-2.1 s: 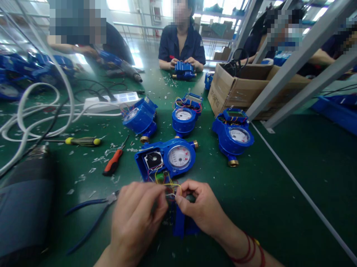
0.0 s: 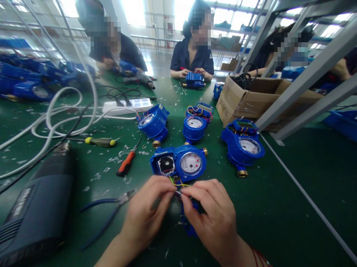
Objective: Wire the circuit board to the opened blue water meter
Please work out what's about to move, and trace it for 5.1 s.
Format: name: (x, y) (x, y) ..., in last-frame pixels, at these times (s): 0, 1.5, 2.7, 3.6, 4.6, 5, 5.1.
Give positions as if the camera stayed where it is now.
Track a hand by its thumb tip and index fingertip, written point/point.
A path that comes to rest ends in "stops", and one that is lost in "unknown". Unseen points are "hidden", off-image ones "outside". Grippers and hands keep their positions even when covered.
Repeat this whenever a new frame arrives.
left hand: (169, 192)/(176, 192) (173, 195)/(178, 191) (173, 199)/(180, 200) (176, 197)/(175, 204) (177, 200)/(182, 201) stops
right hand: (187, 196)/(184, 193) (203, 188)/(198, 181) (185, 200)/(182, 201) (190, 199)/(182, 197) (192, 197)/(185, 197) stops

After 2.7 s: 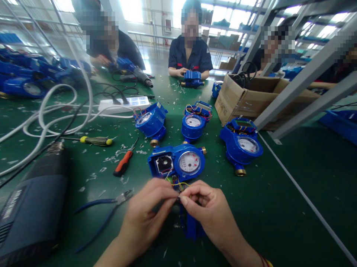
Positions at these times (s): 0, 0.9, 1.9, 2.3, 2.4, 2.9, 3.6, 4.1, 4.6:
right hand: (184, 200)/(181, 200) (188, 198)/(180, 197) stops

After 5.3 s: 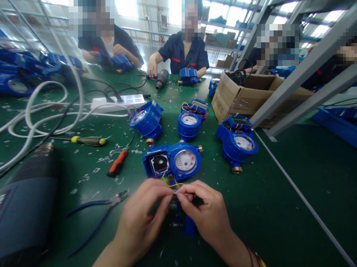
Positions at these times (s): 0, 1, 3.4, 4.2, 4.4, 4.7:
left hand: (167, 197)/(173, 198) (171, 201)/(177, 197) (164, 193)/(168, 197) (166, 197)/(169, 201) (167, 199)/(169, 205) (168, 201)/(171, 205)

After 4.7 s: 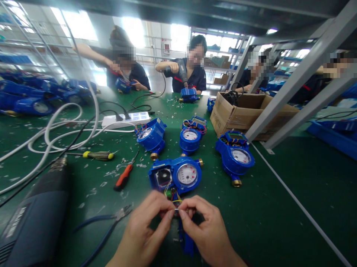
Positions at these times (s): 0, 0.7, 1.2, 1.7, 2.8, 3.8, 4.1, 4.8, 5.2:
left hand: (172, 214)/(174, 217) (172, 210)/(176, 205) (172, 211)/(175, 216) (173, 213)/(178, 214) (170, 229)/(180, 214) (167, 221)/(177, 212) (170, 214)/(175, 214) (173, 212)/(177, 214) (174, 213)/(176, 218)
right hand: (183, 212)/(178, 215) (185, 210)/(181, 216) (184, 208)/(180, 209) (185, 208)/(180, 210) (180, 210)/(181, 214) (180, 211)/(181, 213) (182, 205)/(182, 210) (186, 206)/(183, 205) (183, 209)/(181, 208)

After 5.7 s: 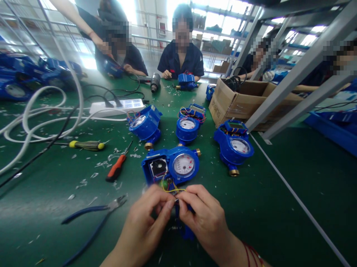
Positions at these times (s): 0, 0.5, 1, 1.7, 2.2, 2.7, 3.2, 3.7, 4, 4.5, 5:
circuit board with LCD in blue cover: (186, 228) (186, 228) (186, 228) (186, 228) (186, 228) (186, 228) (186, 228) (186, 228) (186, 228) (195, 212) (188, 224)
left hand: (172, 203)/(173, 209) (169, 202)/(170, 208) (170, 204)/(171, 210) (171, 206)/(173, 210) (170, 204)/(172, 210) (171, 207)/(174, 210) (169, 203)/(171, 208) (169, 203)/(171, 204) (169, 207)/(173, 208) (159, 198)/(156, 187) (167, 199)/(167, 204)
right hand: (184, 199)/(178, 199) (190, 196)/(182, 195) (184, 202)/(177, 200) (184, 202)/(179, 203) (192, 196)/(185, 195) (184, 200)/(181, 201) (197, 189)/(194, 195) (194, 193)/(192, 187) (191, 194)/(188, 197) (189, 216)/(189, 199) (191, 202)/(188, 198)

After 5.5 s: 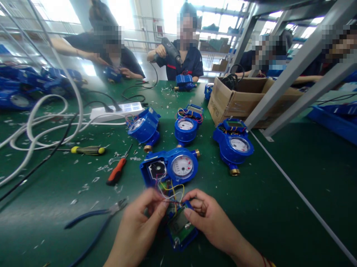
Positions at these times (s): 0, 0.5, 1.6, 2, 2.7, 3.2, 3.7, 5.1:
left hand: (167, 202)/(167, 207) (170, 204)/(167, 216) unknown
right hand: (183, 211)/(183, 203) (181, 210)/(180, 205) (180, 207)/(180, 205) (177, 210)/(180, 206) (177, 209)/(176, 205) (175, 210)/(174, 206) (176, 209)/(175, 207) (179, 207)/(179, 207)

